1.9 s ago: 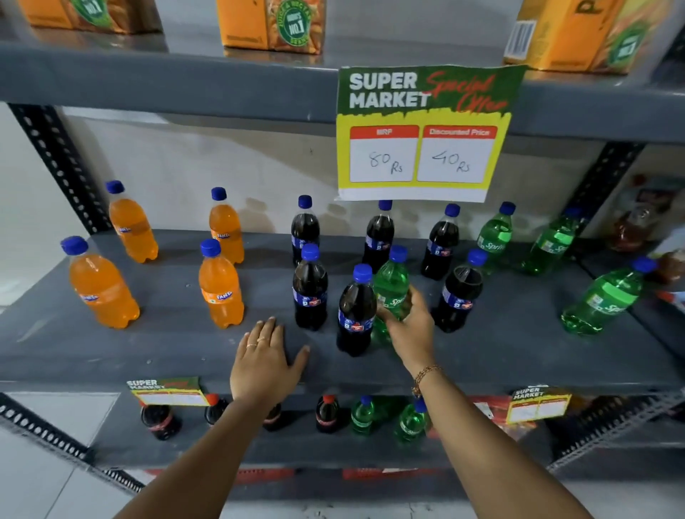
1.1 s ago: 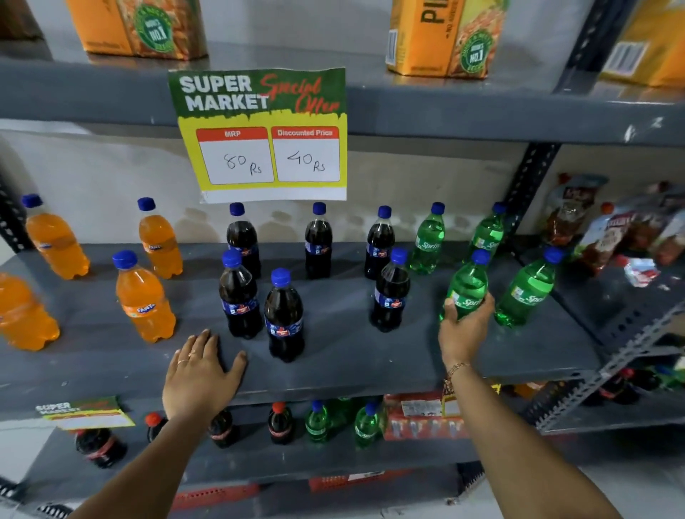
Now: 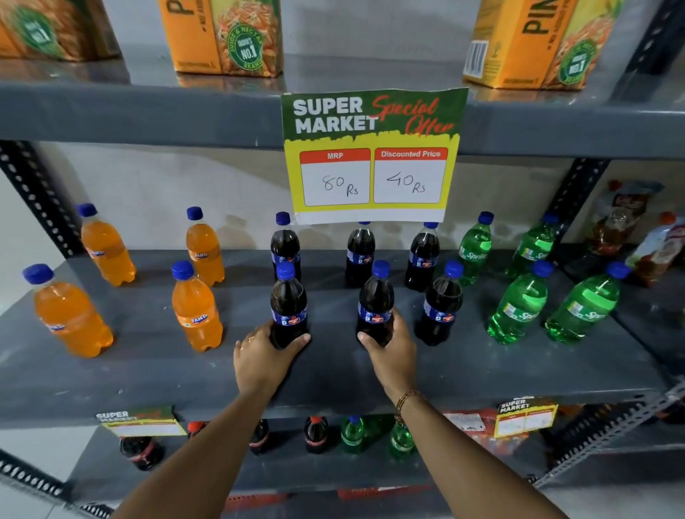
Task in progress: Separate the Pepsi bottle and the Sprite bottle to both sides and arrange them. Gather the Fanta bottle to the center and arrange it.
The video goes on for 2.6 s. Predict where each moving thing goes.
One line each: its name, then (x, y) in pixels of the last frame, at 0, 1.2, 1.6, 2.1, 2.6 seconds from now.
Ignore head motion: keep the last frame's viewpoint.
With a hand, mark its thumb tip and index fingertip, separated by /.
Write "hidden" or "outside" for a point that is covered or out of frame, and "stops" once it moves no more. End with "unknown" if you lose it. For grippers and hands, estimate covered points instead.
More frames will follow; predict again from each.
left hand: (306, 333)/(281, 326) (455, 344)/(427, 313) (444, 338)/(420, 308) (394, 362)/(387, 350) (128, 349)/(71, 342)
right hand: (362, 334)/(382, 304) (487, 323)/(527, 316) (485, 323)/(521, 315) (466, 352)/(485, 354) (190, 348)/(240, 314)

